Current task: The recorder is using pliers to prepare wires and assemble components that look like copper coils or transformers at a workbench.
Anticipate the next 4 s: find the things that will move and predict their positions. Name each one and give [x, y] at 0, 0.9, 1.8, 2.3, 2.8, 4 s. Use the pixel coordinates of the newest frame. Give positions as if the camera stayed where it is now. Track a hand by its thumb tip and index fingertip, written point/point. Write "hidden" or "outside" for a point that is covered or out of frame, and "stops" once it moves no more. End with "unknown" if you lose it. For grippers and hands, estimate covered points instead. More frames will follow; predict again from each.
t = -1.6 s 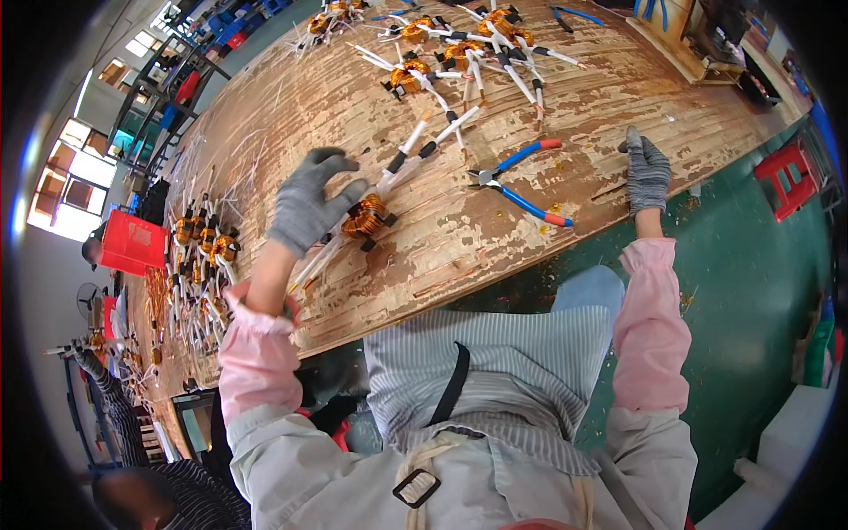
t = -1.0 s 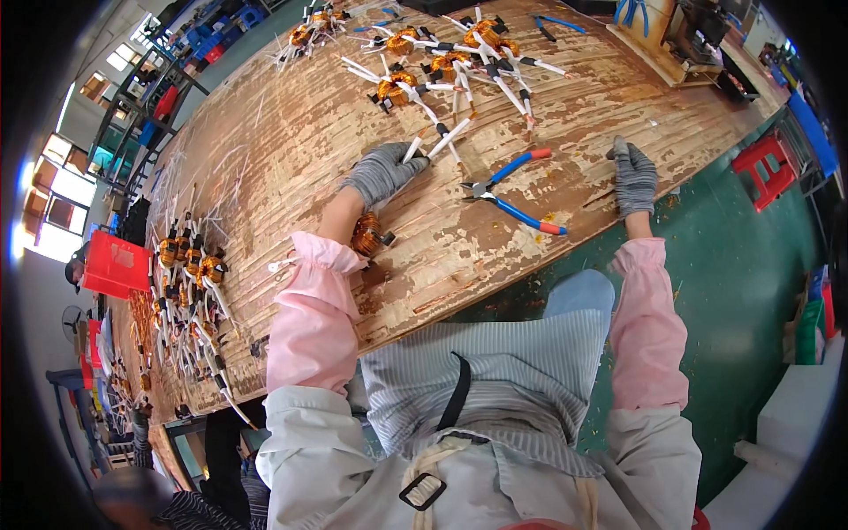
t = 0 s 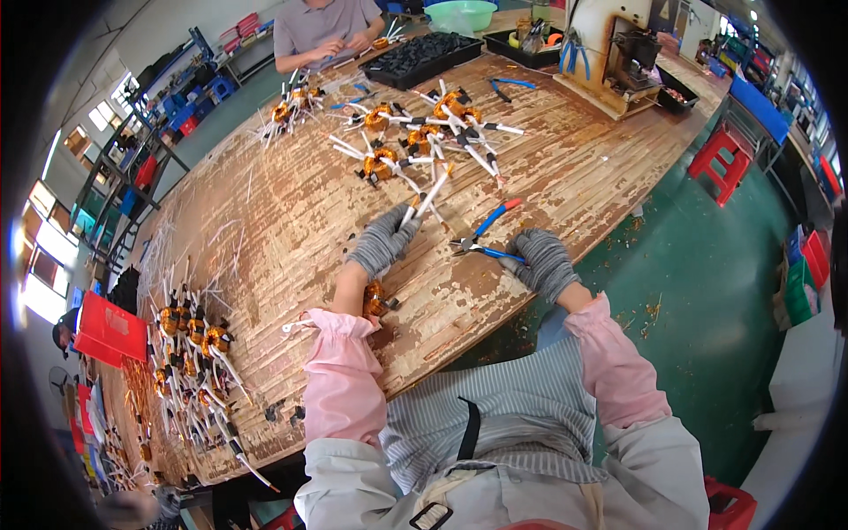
copper coil with white-sleeved leads: [374, 299] [398, 336] [400, 338] [384, 333] stops
blue-handled pliers with red tips: [488, 240] [528, 223] [578, 171] [565, 199] [558, 220] [491, 270]
left hand: [416, 223]/[414, 218] [474, 265]/[463, 258] [466, 245]/[462, 243] [446, 257]/[450, 245] [441, 267]/[447, 255] [446, 272]/[451, 261]
right hand: [504, 263]/[515, 252] [534, 235]/[549, 228] [578, 179]/[576, 170] [560, 207]/[570, 192] [546, 230]/[558, 223] [489, 285]/[499, 258]

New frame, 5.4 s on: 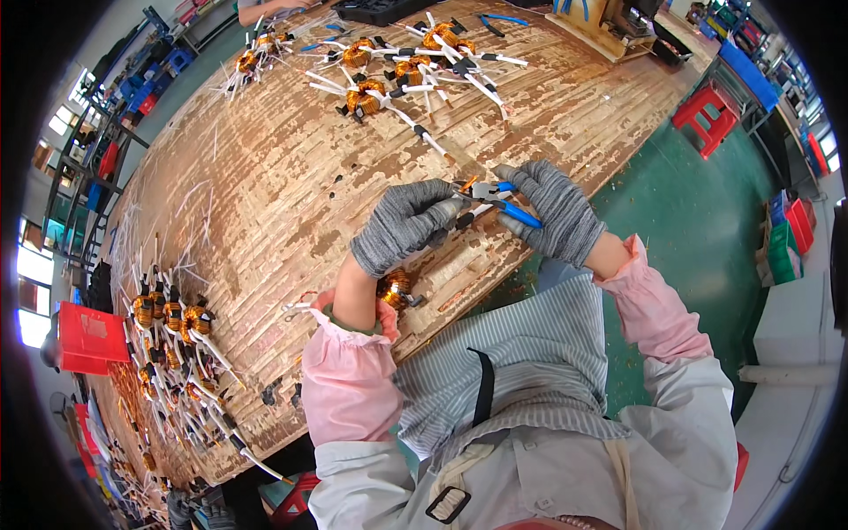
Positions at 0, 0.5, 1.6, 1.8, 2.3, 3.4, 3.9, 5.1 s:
copper coil with white-sleeved leads: [394, 288] [396, 287] [415, 286] [415, 286] [368, 268] [379, 279] [377, 279] [372, 283]
blue-handled pliers with red tips: [506, 200] [508, 232] [577, 207] [570, 212] [564, 211] [559, 209] [561, 212] [547, 205]
left hand: [455, 202]/[463, 203] [457, 204]/[464, 202] [448, 189]/[448, 165] [491, 227]/[503, 201] [474, 210]/[472, 198] [504, 193]/[499, 183] [501, 197]/[496, 184] [507, 197]/[503, 186]
right hand: [507, 218]/[505, 168] [502, 233]/[492, 246] [573, 212]/[554, 208] [570, 214]/[553, 211] [557, 211]/[542, 211] [552, 229]/[561, 204] [553, 228]/[561, 204] [543, 219]/[558, 185]

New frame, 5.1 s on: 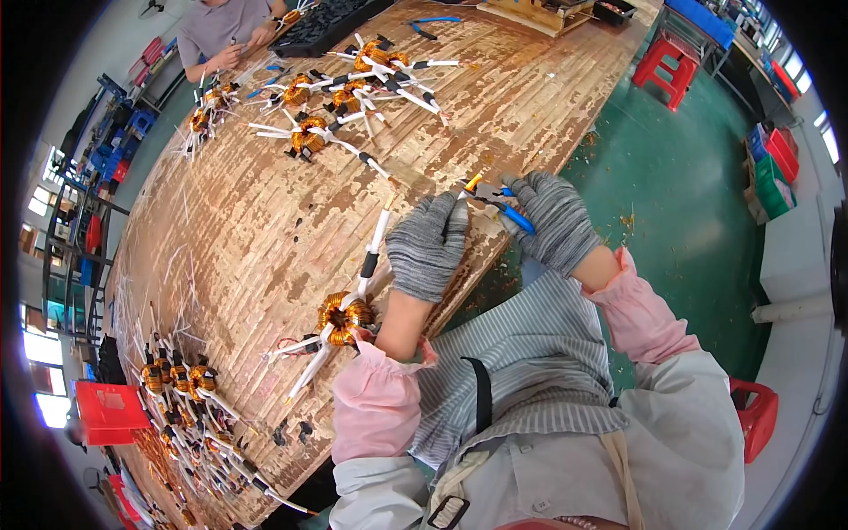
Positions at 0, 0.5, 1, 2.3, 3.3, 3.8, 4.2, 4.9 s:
blue-handled pliers with red tips: [505, 204] [506, 210] [500, 212] [515, 203] [507, 219] [509, 217] [519, 126] [512, 171]
left hand: [460, 207]/[454, 196] [468, 206]/[458, 196] [480, 206]/[462, 207] [456, 206]/[450, 193] stops
right hand: [503, 219]/[512, 181] [503, 227]/[507, 195] [494, 225]/[499, 196] [513, 219]/[520, 181] [504, 234]/[511, 201] [500, 233]/[508, 210] [508, 143]/[514, 114] [525, 174]/[500, 136]

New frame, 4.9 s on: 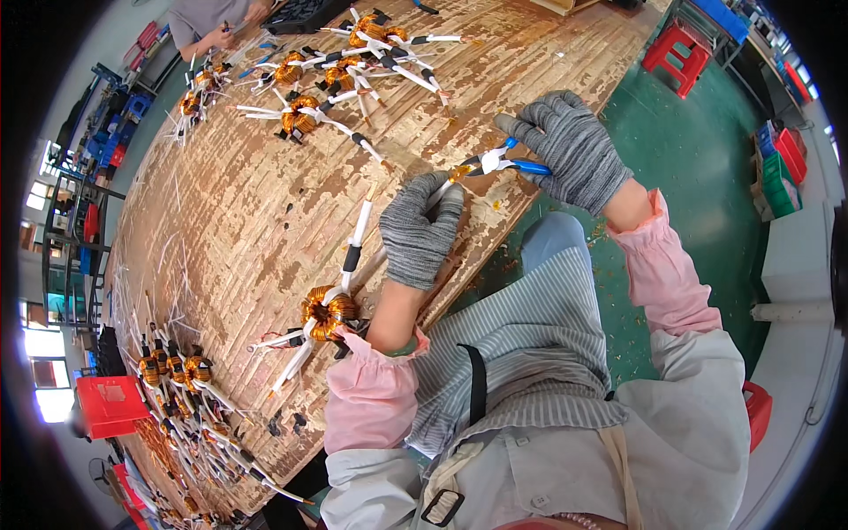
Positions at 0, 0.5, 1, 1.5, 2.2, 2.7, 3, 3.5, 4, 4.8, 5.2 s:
blue-handled pliers with red tips: [514, 158] [501, 132] [475, 125] stops
left hand: [454, 191]/[444, 179] [458, 192]/[447, 180] [454, 196]/[445, 187] [440, 198]/[430, 189] [458, 197]/[448, 184] [451, 200]/[440, 199] [451, 196]/[444, 196] [462, 206]/[445, 201] [462, 205]/[446, 199] [458, 211]/[447, 204] [460, 218]/[444, 197]
right hand: [528, 162]/[502, 119] [505, 146]/[499, 107] [493, 311]/[472, 259] [428, 282]/[425, 254] [457, 185]/[472, 176] [465, 168]/[469, 190] [467, 166]/[469, 187] [473, 170]/[466, 186] [473, 168]/[471, 183] [465, 176]/[474, 199] [464, 176]/[462, 197]

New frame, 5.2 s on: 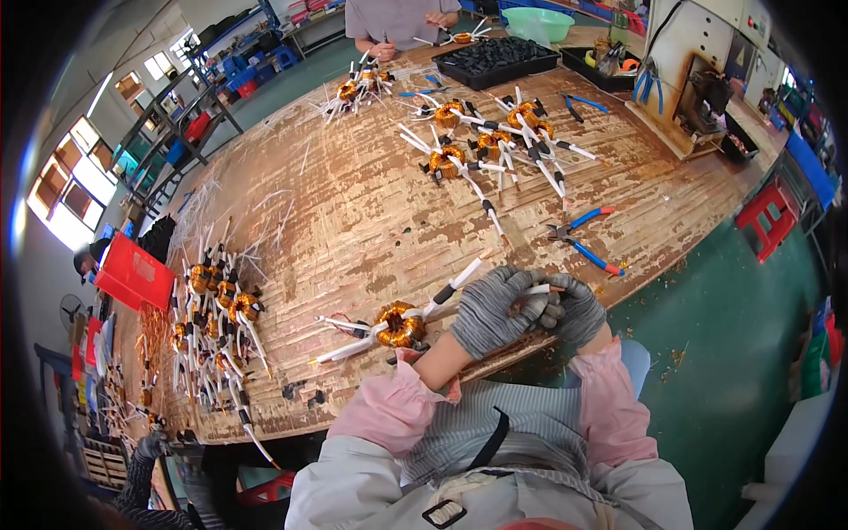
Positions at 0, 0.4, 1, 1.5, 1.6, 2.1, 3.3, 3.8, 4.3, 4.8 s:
copper coil with white-sleeved leads: [399, 326] [403, 328] [408, 328] [395, 297] [393, 293] [391, 326] [400, 315] stops
left hand: [546, 304]/[541, 283] [404, 333]/[392, 292] [421, 353]/[409, 311] [411, 317]/[404, 280] [405, 305]/[402, 271] [464, 332]/[461, 291] [497, 288]/[499, 281] [500, 287]/[503, 286] [500, 291]/[502, 285] [502, 297]/[503, 287]
right hand: [559, 274]/[550, 289] [555, 274]/[559, 300] [560, 277]/[559, 299] [565, 278]/[558, 298] [565, 275]/[557, 298] [568, 271]/[564, 299] [578, 246]/[551, 242] [555, 257]/[561, 247] [549, 256]/[552, 258] [565, 253]/[556, 265]

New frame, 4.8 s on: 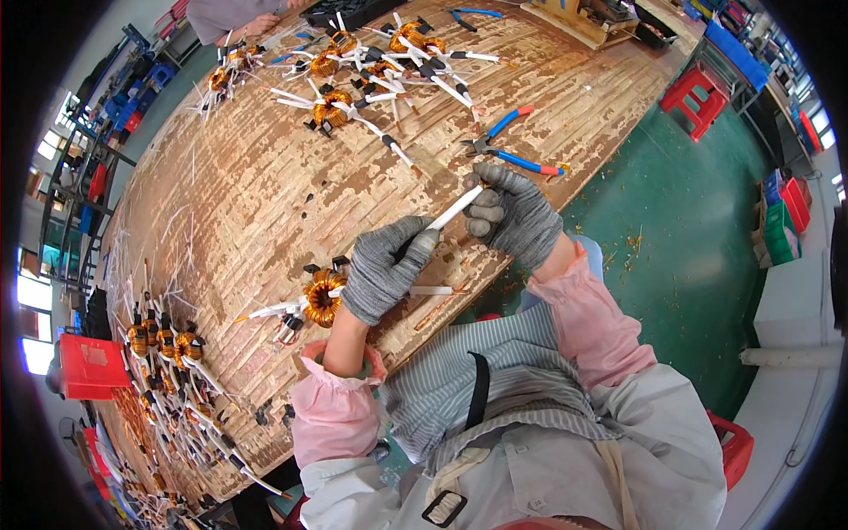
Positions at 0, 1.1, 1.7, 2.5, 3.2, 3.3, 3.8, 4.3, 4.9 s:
blue-handled pliers with red tips: [505, 143] [505, 143] [505, 143] [501, 145] [542, 146] [553, 125] [558, 118] [556, 122] [515, 179]
right hand: [487, 166]/[481, 182] [520, 163]/[496, 150] [485, 191]/[486, 175] [520, 167]/[524, 157] [543, 152]/[549, 142] [568, 137]/[573, 129] [566, 133]/[568, 124] [545, 130]/[545, 129] [507, 190]/[518, 156]

